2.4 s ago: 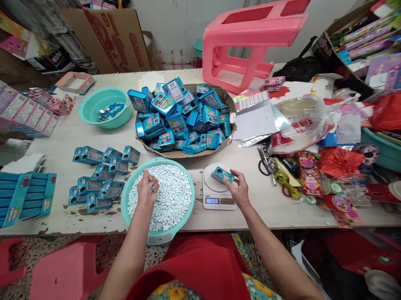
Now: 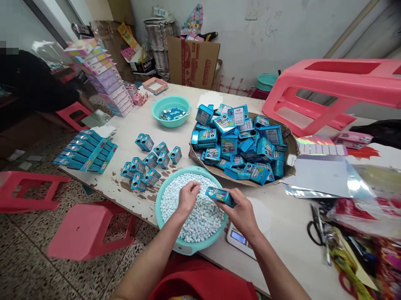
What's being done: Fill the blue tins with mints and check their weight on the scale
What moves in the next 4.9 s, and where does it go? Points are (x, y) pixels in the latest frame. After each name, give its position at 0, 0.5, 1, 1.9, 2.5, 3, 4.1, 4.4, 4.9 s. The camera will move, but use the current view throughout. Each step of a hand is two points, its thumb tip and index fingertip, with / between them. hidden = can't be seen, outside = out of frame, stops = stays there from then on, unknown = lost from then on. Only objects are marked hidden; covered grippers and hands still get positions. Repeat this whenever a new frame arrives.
blue mint tin: (220, 196) (182, 158) (164, 161) (166, 165) stops
blue mint tin: (237, 173) (237, 173) (232, 171) (226, 220) (210, 205) (208, 202) (209, 196) (207, 200) (213, 199)
left hand: (203, 189)/(202, 187) (186, 164)/(181, 155) (167, 165)/(165, 159) (200, 191)/(197, 193) (195, 179)/(195, 183) (198, 175)/(197, 181) (198, 172)/(198, 178) (201, 170)/(201, 175) (190, 166)/(193, 169)
right hand: (219, 201)/(220, 192) (226, 179)/(231, 167) (226, 176)/(231, 167) (231, 234)/(228, 214) (208, 212)/(210, 202) (205, 209)/(208, 198) (207, 203)/(210, 193) (205, 203)/(207, 194) (210, 204)/(214, 194)

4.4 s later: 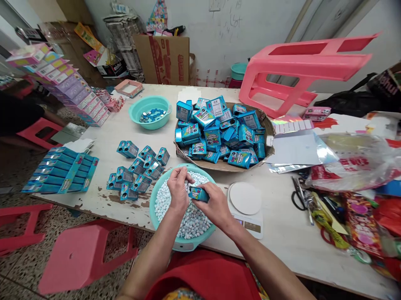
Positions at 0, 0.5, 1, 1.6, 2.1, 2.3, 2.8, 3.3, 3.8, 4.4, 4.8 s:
blue mint tin: (199, 193) (204, 192) (207, 191) (196, 198) (197, 195) (198, 193) (199, 192) (200, 192) (227, 193) (252, 194) (252, 194)
blue mint tin: (198, 149) (198, 149) (198, 149) (198, 149) (198, 149) (198, 149) (198, 149) (198, 149) (198, 149) (203, 140) (220, 192)
left hand: (185, 166)/(186, 172) (174, 165)/(178, 166) (195, 185)/(194, 184) (179, 174)/(180, 178) (180, 168)/(180, 174) (179, 167)/(181, 172) (178, 167)/(183, 176) (181, 165)/(184, 174) (194, 176)/(191, 175) (205, 148)/(207, 141) (200, 183)/(200, 173)
right hand: (196, 197)/(197, 188) (200, 197)/(202, 187) (208, 197)/(210, 186) (197, 201)/(196, 193) (196, 198)/(196, 190) (197, 197)/(197, 188) (196, 195)/(197, 186) (197, 196)/(197, 187) (231, 198)/(233, 187) (259, 197)/(272, 187) (219, 199)/(222, 188)

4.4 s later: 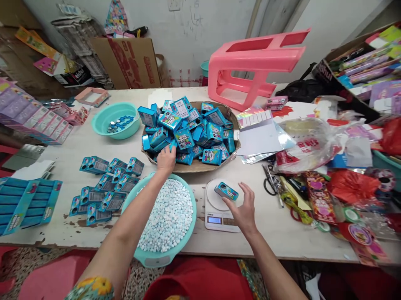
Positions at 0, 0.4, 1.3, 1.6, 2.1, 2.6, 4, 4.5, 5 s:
blue mint tin: (170, 148) (185, 202) (173, 219) (162, 217) (162, 217) (162, 214) (169, 208) (160, 213) (157, 214)
left hand: (173, 156)/(174, 148) (164, 196)/(163, 185) (148, 196)/(149, 199) (134, 198)/(139, 202) (136, 193)/(140, 199) (140, 193)/(144, 199) (160, 197)/(158, 202) (133, 195)/(137, 198) (132, 190)/(136, 196)
right hand: (226, 197)/(236, 185) (181, 210)/(185, 198) (168, 227)/(171, 214) (157, 225)/(158, 212) (157, 224)/(158, 210) (156, 221)/(158, 208) (168, 214)/(172, 201) (158, 219)/(157, 207) (156, 218)/(157, 207)

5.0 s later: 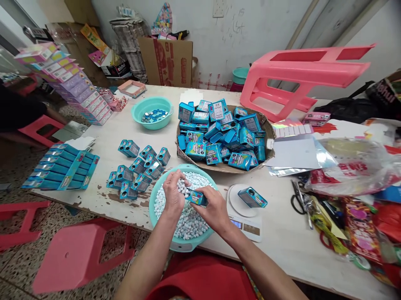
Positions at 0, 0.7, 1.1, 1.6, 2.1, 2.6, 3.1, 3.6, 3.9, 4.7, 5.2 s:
blue mint tin: (252, 197) (252, 197) (252, 197) (252, 197) (252, 197) (253, 194) (204, 195) (222, 194) (251, 197) stops
blue mint tin: (196, 197) (193, 195) (194, 194) (203, 196) (290, 230) (286, 230) stops
blue mint tin: (196, 151) (196, 151) (196, 151) (196, 151) (196, 151) (196, 151) (196, 151) (196, 151) (197, 147) (216, 205) (207, 216)
left hand: (180, 170)/(181, 176) (179, 169)/(180, 177) (183, 168)/(182, 176) (182, 164)/(180, 173) (186, 178)/(186, 183) (186, 178)/(188, 184) (198, 170)/(200, 182) (195, 171)/(195, 179) (201, 158)/(200, 144) (201, 179)/(203, 181) (198, 188)/(195, 188)
right hand: (194, 201)/(195, 191) (192, 199)/(193, 190) (195, 197)/(195, 189) (207, 203)/(210, 192) (297, 234)/(306, 234) (256, 193)/(261, 189) (205, 200)/(207, 189) (222, 198)/(226, 189) (253, 197)/(257, 193) (216, 211)/(218, 198) (208, 218)/(209, 208)

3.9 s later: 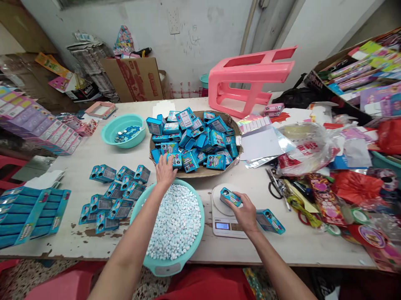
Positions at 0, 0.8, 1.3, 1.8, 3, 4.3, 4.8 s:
blue mint tin: (172, 160) (193, 217) (187, 232) (175, 216) (171, 211) (181, 207) (175, 212)
left hand: (176, 170)/(173, 157) (175, 194)/(180, 194) (178, 202)/(177, 202) (150, 198)/(153, 201) (144, 194)/(149, 197) (174, 204)/(174, 202) (151, 192)/(152, 198)
right hand: (228, 199)/(232, 193) (187, 226)/(191, 211) (182, 236)/(186, 223) (167, 224)/(169, 212) (162, 219)/(164, 207) (175, 213)/(179, 201) (172, 219)/(171, 208)

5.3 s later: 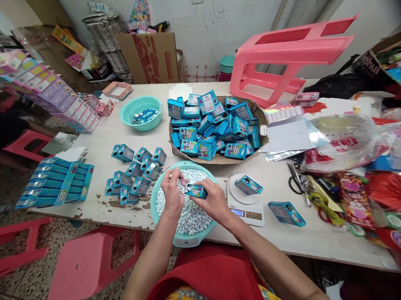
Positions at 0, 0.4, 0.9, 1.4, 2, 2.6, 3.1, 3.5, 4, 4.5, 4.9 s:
blue mint tin: (248, 185) (248, 185) (248, 185) (248, 185) (243, 177) (224, 195) (213, 197) (215, 187) (309, 203) (309, 220) (313, 219)
blue mint tin: (196, 192) (196, 192) (195, 188) (212, 197) (270, 184) (252, 184) stops
left hand: (180, 169)/(180, 174) (180, 167)/(182, 175) (183, 168)/(183, 174) (194, 165)/(193, 170) (241, 178)/(240, 177) (213, 193)/(213, 190) (191, 176)/(202, 187) (196, 176)/(196, 182) (197, 183)/(199, 182) (256, 179)/(258, 180) (256, 177)/(261, 179)
right hand: (192, 197)/(193, 186) (192, 196)/(193, 185) (194, 194)/(193, 184) (217, 207)/(218, 193) (275, 184)/(282, 179) (226, 203)/(228, 197) (213, 205)/(213, 195) (216, 194)/(218, 186) (313, 209)/(317, 204) (316, 224)/(316, 216) (320, 222)/(321, 216)

